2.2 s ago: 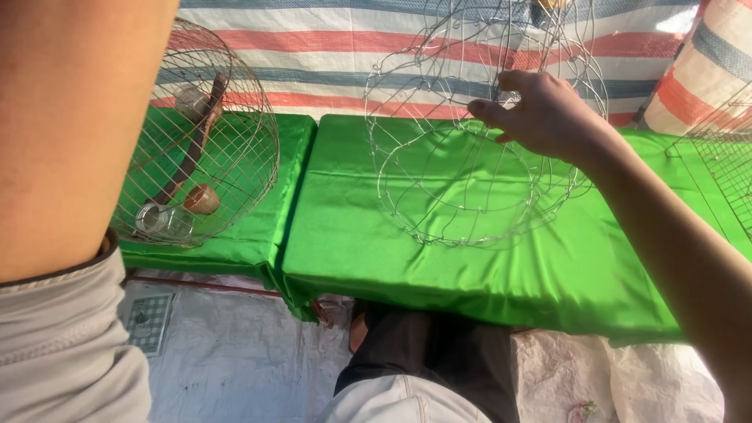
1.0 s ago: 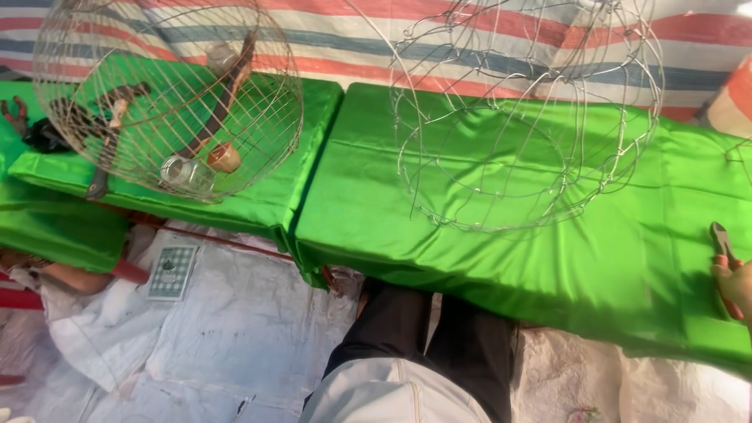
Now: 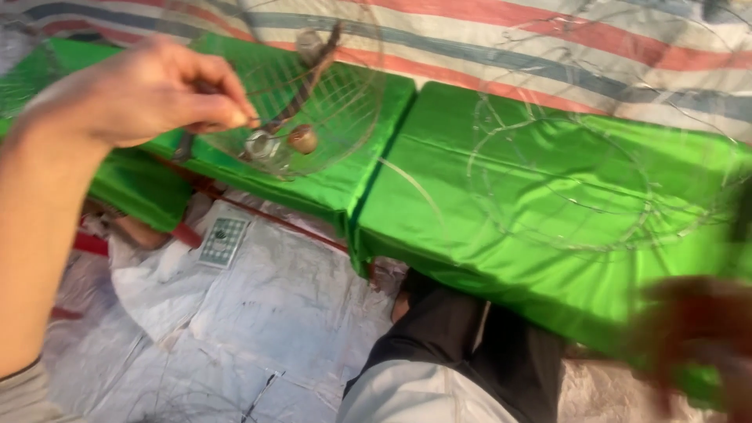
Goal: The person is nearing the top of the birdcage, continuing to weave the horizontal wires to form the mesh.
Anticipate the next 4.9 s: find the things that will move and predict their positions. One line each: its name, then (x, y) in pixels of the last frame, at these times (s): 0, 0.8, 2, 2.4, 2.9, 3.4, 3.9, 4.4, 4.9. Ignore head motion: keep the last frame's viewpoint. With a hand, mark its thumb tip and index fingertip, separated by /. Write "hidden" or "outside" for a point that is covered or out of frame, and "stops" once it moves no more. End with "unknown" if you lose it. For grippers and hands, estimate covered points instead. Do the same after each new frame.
red-handled pliers: (738, 264) (506, 133) (565, 124) (542, 89) (544, 81) (538, 79) (531, 58) (535, 52) (527, 53)
thin silver wire strand: (370, 155) (621, 15) (653, 56) (620, 23) (604, 20) (604, 19) (602, 16) (604, 7) (589, 20)
left hand: (238, 122)/(242, 124) (527, 9)/(521, 17) (546, 62)/(562, 54) (526, 29)/(533, 28) (520, 32)/outside (519, 27)/outside (550, 31)/outside (576, 79)/(553, 86) (572, 73)/(551, 94)
right hand: (574, 399)/(562, 349) (495, 155)/(487, 158) (543, 166)/(540, 162) (522, 110)/(526, 135) (526, 96)/(533, 126) (521, 112)/(517, 116) (493, 100)/(501, 101) (500, 79)/(490, 93) (508, 92)/(497, 115)

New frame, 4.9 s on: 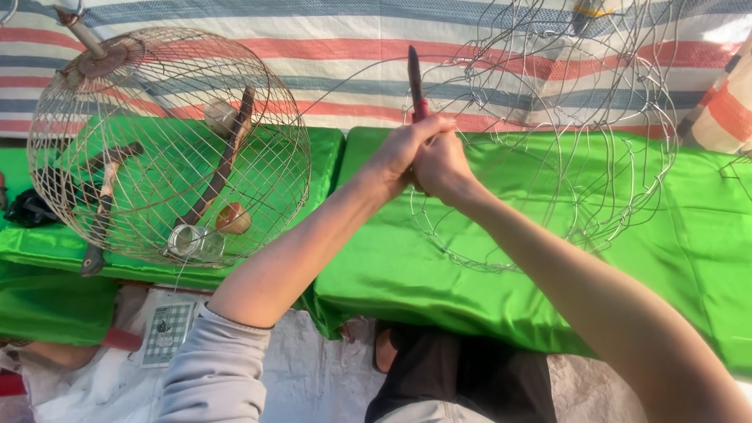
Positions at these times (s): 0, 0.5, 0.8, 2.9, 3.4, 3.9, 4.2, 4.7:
red-handled pliers: (419, 108) (419, 112) (425, 111) (634, 229) (608, 236) stops
thin silver wire strand: (470, 63) (464, 68) (457, 279) (524, 332) (531, 300) (528, 204) (507, 167) (550, 186)
left hand: (466, 119)/(455, 132) (455, 124)/(450, 141) (464, 119)/(453, 140) (512, 321)/(508, 326) (501, 284)/(503, 288) (455, 219)/(460, 223) (455, 207)/(449, 213) (434, 231)/(446, 208)
right hand: (416, 135)/(412, 156) (412, 137)/(409, 153) (410, 128)/(405, 139) (636, 247)/(662, 231) unknown

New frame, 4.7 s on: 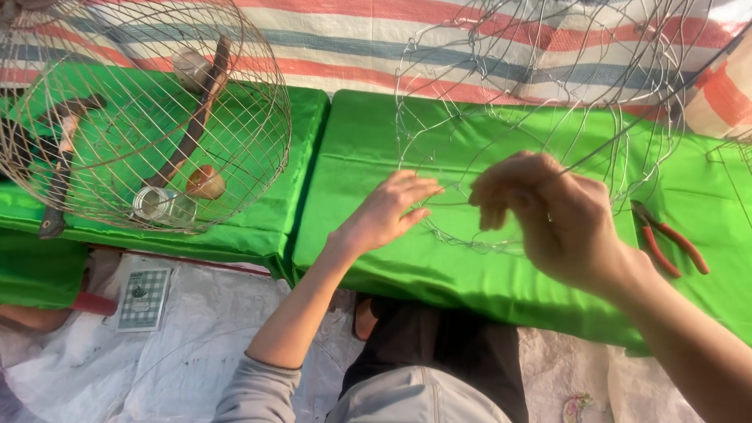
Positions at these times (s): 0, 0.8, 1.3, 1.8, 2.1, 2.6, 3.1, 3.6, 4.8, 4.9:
unfinished silver wire birdcage: (535, 115) (535, 115) (535, 115) (535, 115) (535, 115) (535, 115) (542, 127) (549, 132) (564, 116) (565, 112)
red-handled pliers: (664, 237) (664, 237) (664, 237) (664, 237) (664, 237) (664, 237) (664, 237) (723, 281) hidden (617, 365)
thin silver wire strand: (558, 174) (523, 120) (531, 121) (532, 122) (532, 125) (544, 125) (528, 143) (516, 156) (500, 146) (507, 143)
left hand: (427, 214)/(441, 189) (428, 236)/(433, 216) (442, 231)/(431, 219) (434, 226)/(432, 217) (436, 228)/(433, 218) (434, 231)/(437, 223) (436, 230)/(439, 222) (434, 236)/(435, 229) (473, 189)/(466, 192) (481, 183)/(478, 183)
right hand: (517, 179)/(484, 186) (580, 87)/(539, 89) (592, 48)/(561, 60) (585, 46)/(560, 58) (583, 43)/(556, 56) (598, 57)/(590, 41) (679, 251)/(692, 236) (649, 256)/(668, 240) (683, 282)/(672, 264) (562, 339)/(567, 272)

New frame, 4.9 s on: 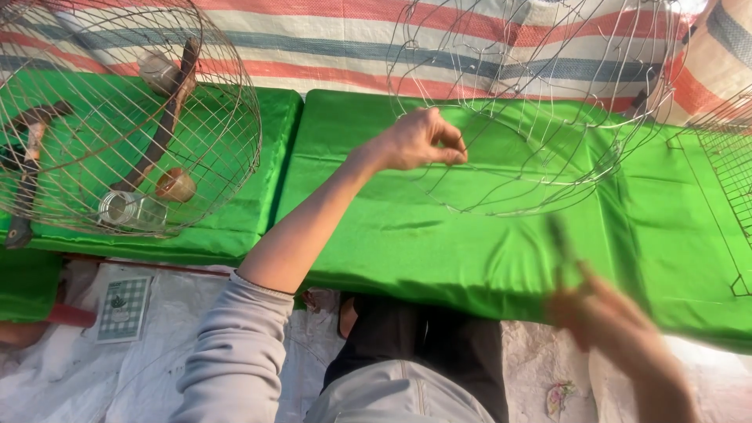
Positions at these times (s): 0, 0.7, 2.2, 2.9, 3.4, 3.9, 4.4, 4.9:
unfinished silver wire birdcage: (535, 85) (549, 48) (534, 43) (521, 38) (520, 40) (525, 44) stops
red-handled pliers: (566, 261) (456, 216) (459, 200) stops
thin silver wire strand: (484, 123) (508, 73) (502, 66) (489, 65) (488, 69) (488, 73) stops
left hand: (461, 163)/(458, 164) (504, 96)/(501, 99) (506, 82)/(506, 84) (491, 79)/(491, 80) (487, 82)/(488, 84) (488, 89)/(488, 91) (486, 92)/(487, 94) (484, 94)/(485, 96)
right hand: (545, 308)/(548, 245) (455, 238)/(454, 235) (442, 220)/(438, 198) (451, 218)/(447, 198) (451, 215)/(450, 208) stops

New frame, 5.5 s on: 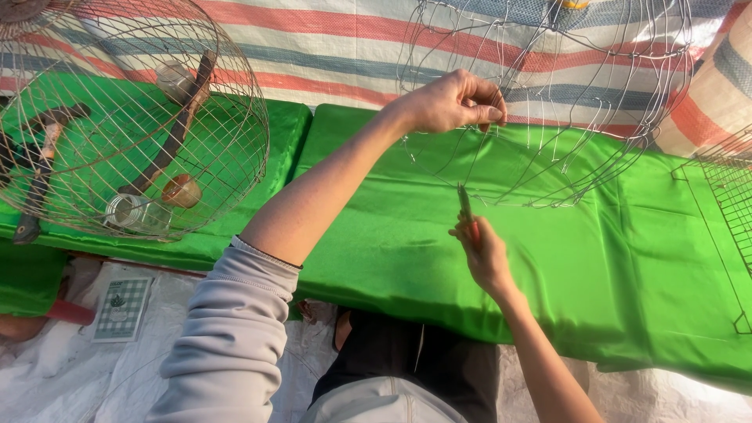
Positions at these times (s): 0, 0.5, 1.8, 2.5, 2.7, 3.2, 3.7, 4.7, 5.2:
unfinished silver wire birdcage: (544, 80) (547, 82) (558, 90) (535, 70) (522, 72) (511, 60) (517, 65) (520, 70) (546, 85)
red-handled pliers: (470, 221) (466, 223) (458, 231) (488, 250) (495, 233) (506, 215) (517, 215) (514, 248) (611, 212)
thin silver wire strand: (501, 103) (500, 105) (503, 112) (513, 106) (511, 100) (504, 80) (518, 90) (519, 100) (538, 137)
left hand: (499, 121)/(503, 124) (497, 122)/(502, 125) (505, 127)/(509, 136) (516, 113)/(527, 115) (514, 107)/(524, 105) (505, 86)/(516, 85) (520, 96)/(531, 94) (522, 109)/(533, 106) (540, 148)/(548, 145)
right hand: (459, 234)/(459, 229) (462, 233)/(474, 217) (451, 244)/(464, 227) (482, 258)/(485, 236) (489, 245)/(490, 222) (500, 218)/(500, 202) (512, 219)/(507, 212) (510, 264)/(512, 240) (615, 208)/(614, 208)

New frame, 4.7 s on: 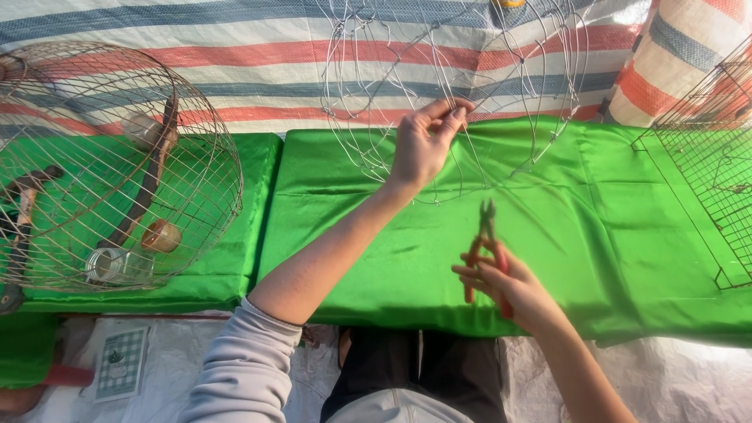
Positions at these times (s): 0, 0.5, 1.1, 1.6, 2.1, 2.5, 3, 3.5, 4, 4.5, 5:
unfinished silver wire birdcage: (455, 80) (481, 91) (502, 100) (506, 108) (519, 110) (456, 109) (390, 99) (353, 95) (358, 100) (363, 91) (374, 85)
red-handled pliers: (485, 249) (573, 198) (550, 192) (551, 205) (524, 202) (498, 187) (509, 137) (471, 201) (468, 193) (468, 175) (463, 173)
thin silver wire strand: (459, 108) (484, 140) (494, 181) (488, 203) (487, 220) (452, 206) (411, 134) (375, 85) (364, 97) stops
left hand: (464, 116)/(474, 112) (487, 150)/(495, 147) (483, 199)/(491, 197) (481, 219)/(489, 215) (480, 232)/(485, 232) (453, 226)/(459, 223) (417, 145)/(426, 141) (377, 89)/(386, 82) (368, 100)/(378, 98) (371, 98)/(381, 97) (373, 97)/(384, 95)
right hand: (482, 266)/(483, 241) (577, 194)/(576, 194) (548, 192)/(543, 179) (549, 211)/(547, 191) (523, 212)/(515, 186) (499, 192)/(491, 172) (525, 125)/(509, 129) (486, 233)/(468, 207) (485, 220)/(461, 185) (490, 199)/(452, 168) (492, 192)/(451, 169)

